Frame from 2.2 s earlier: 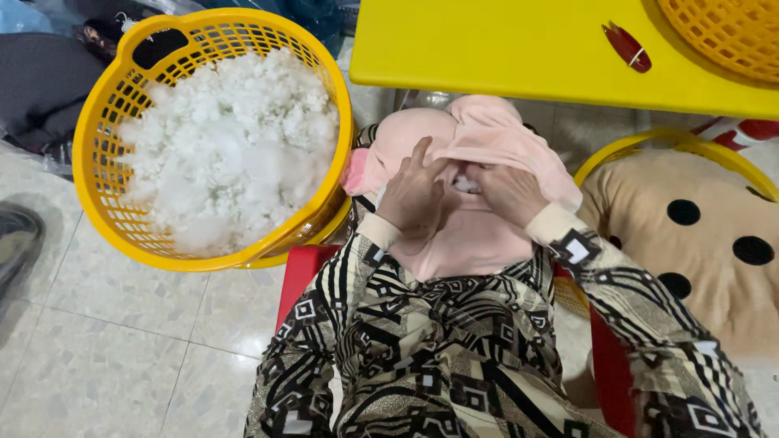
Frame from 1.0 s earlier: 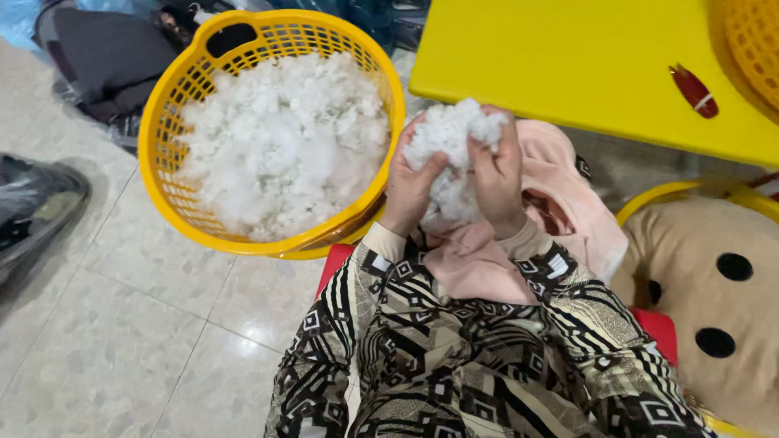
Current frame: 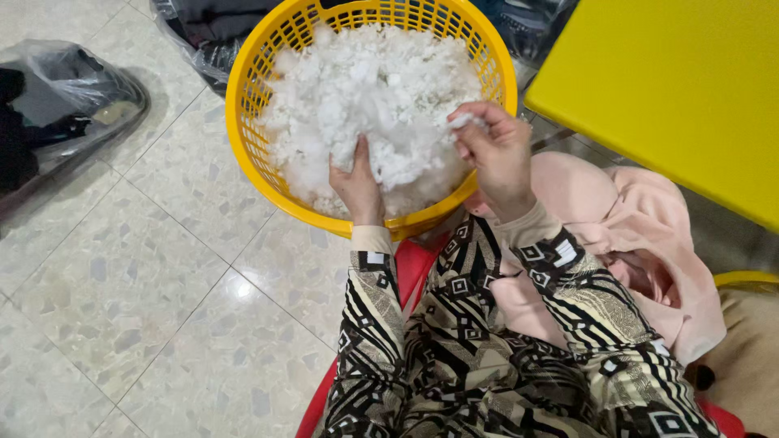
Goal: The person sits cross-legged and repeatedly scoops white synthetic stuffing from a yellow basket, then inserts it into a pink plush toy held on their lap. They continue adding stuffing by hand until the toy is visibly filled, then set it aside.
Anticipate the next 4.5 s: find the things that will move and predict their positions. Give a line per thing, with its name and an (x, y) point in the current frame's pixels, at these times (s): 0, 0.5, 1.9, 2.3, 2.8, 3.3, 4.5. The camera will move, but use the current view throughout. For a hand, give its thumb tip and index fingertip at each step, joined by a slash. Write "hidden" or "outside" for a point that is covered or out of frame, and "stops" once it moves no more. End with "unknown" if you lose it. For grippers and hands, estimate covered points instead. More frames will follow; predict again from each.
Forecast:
clump of white stuffing: (365, 128) (347, 131) (397, 133) (358, 126) (358, 121) (448, 101) (456, 142)
left hand: (360, 135)/(349, 126) (341, 141)/(332, 134) (420, 160)/(416, 144) (383, 146)/(377, 137) (379, 135)/(346, 124) (357, 129)/(372, 126) (341, 162)/(307, 125)
right hand: (460, 121)/(455, 116) (440, 111)/(440, 49) (441, 121)/(429, 111) outside (406, 150)/(422, 83) (423, 120)/(427, 97) (433, 138)/(442, 119)

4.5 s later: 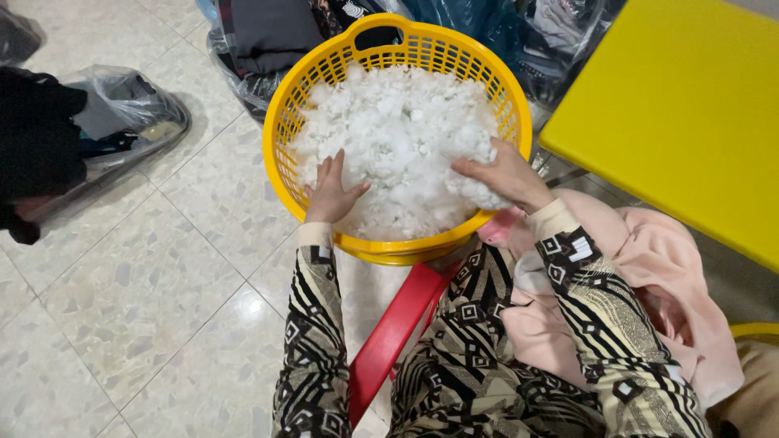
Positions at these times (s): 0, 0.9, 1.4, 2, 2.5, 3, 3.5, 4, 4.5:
clump of white stuffing: (477, 170) (478, 169) (471, 177) (449, 183) (478, 180) (460, 167) (444, 222) (425, 217) (418, 189)
left hand: (367, 183)/(338, 147) (326, 141)/(322, 132) (393, 179)/(364, 136) (447, 179)/(450, 164) (352, 83)/(346, 75) (468, 193)/(444, 126) (453, 220)/(451, 200) (435, 238)/(380, 161) (433, 228)/(383, 137)
right hand: (456, 165)/(465, 148) (460, 158)/(467, 155) (451, 168)/(459, 159) (432, 195)/(439, 175) (460, 171)/(465, 166) (483, 138)/(471, 131) (526, 106)/(520, 112) (451, 169)/(456, 102) (432, 188)/(423, 169)

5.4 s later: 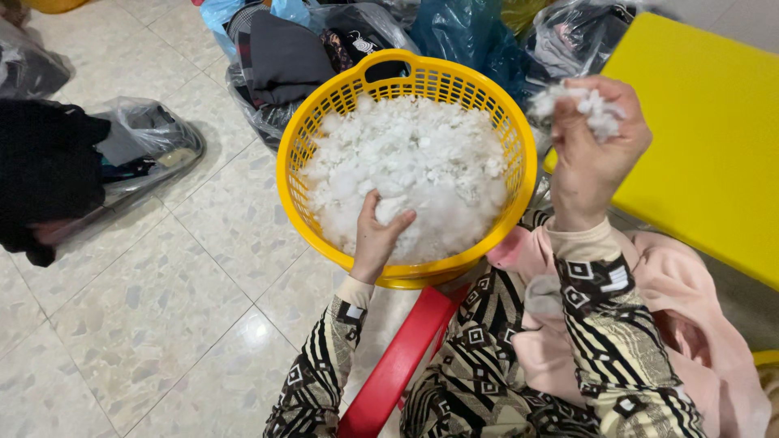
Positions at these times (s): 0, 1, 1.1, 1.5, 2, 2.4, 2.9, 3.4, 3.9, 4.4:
clump of white stuffing: (394, 207) (409, 220) (394, 219) (383, 198) (428, 184) (420, 221) (478, 195) (498, 199) (467, 207) (468, 211)
left hand: (411, 211)/(391, 185) (418, 219)/(413, 207) (410, 217)/(404, 207) (397, 206)/(368, 175) (400, 194)/(402, 170) (416, 203)/(416, 193) (366, 99)/(374, 89) (421, 147)/(406, 129) (448, 198)/(452, 190) (407, 177)/(414, 170)
right hand: (563, 102)/(572, 99) (455, 166)/(448, 162) (525, 112)/(518, 117) (457, 148)/(482, 103) (416, 208)/(427, 173) (414, 235)/(418, 206) (466, 198)/(473, 183) (494, 199)/(499, 177) (461, 212)/(469, 207) (464, 209)/(466, 200)

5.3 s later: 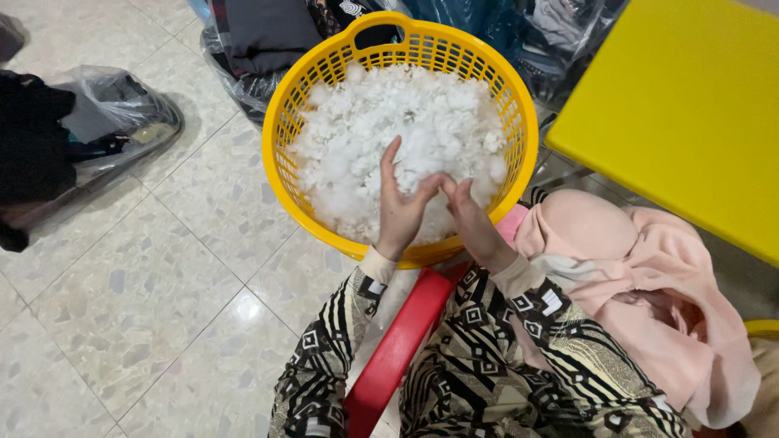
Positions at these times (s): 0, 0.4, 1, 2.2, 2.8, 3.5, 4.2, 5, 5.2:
clump of white stuffing: (436, 207) (431, 191) (393, 200) (394, 204) (401, 189) (408, 191) (384, 188) (400, 190) (396, 226)
left hand: (438, 180)/(398, 138) (451, 221)/(404, 143) (413, 196)/(408, 191) (408, 202)/(410, 195) (397, 193)/(390, 169) (422, 206)/(423, 193) (398, 196)/(379, 170) (409, 206)/(411, 201) (397, 225)/(411, 210)
right hand: (465, 178)/(433, 178) (440, 180)/(440, 169) (542, 59)/(548, 61) (603, 68)/(603, 76) (458, 191)/(460, 156) (447, 168)/(447, 169) (429, 150)/(430, 116) (420, 152)/(414, 150) (494, 69)/(485, 77)

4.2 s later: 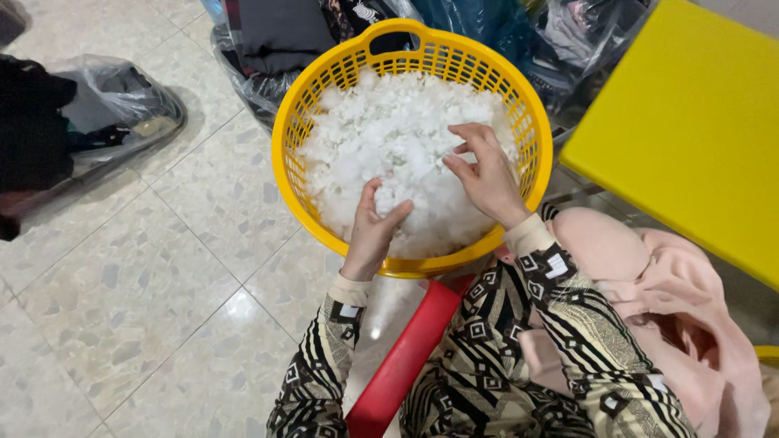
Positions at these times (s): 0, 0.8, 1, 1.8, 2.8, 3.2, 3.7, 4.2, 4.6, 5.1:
clump of white stuffing: (397, 195) (417, 198) (409, 233) (388, 193) (502, 202) (485, 207) (492, 202) (493, 199) (465, 195) hidden
left hand: (411, 204)/(392, 176) (424, 214)/(425, 209) (410, 233)/(425, 219) (391, 187)/(391, 171) (246, 160)/(268, 142) (404, 164)/(385, 130) (407, 155)/(415, 150) (436, 202)/(426, 182) (434, 208)/(438, 201) (434, 200)/(429, 170)
right hand: (445, 159)/(448, 125) (441, 162)/(436, 159) (525, 84)/(516, 92) (422, 193)/(423, 147) (488, 196)/(489, 184) (469, 227)/(478, 170) (476, 213)/(489, 160) (499, 207)/(508, 172) (500, 188)/(499, 179) (633, 199)/(639, 161)

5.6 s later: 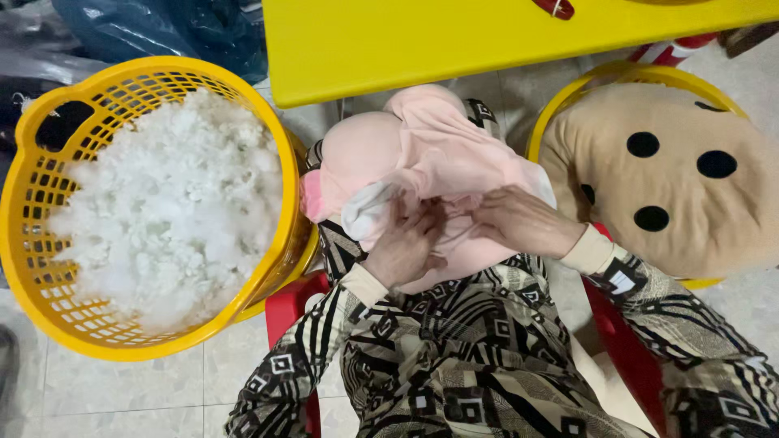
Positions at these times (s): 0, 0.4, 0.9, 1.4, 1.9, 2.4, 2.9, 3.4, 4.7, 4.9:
pink plush pig toy: (426, 183) (417, 181) (410, 188) (431, 201) (407, 181) (382, 187) (372, 150) (456, 152) (409, 174) (403, 176)
left hand: (446, 263)/(441, 214) (370, 226)/(364, 210) (367, 173)/(303, 135) (382, 196)/(337, 167) (335, 211)/(334, 183) (297, 219)/(306, 182) (235, 194)/(223, 164) (289, 193)/(273, 146) (374, 237)/(368, 215) (351, 230)/(347, 181)
right hand: (481, 236)/(484, 226) (467, 203)/(469, 144) (446, 164)/(449, 148) (478, 184)/(468, 145) (505, 148)/(470, 130) (472, 185)/(452, 133) (552, 34)/outside outside (422, 242)/(421, 205) (414, 211)/(418, 203)

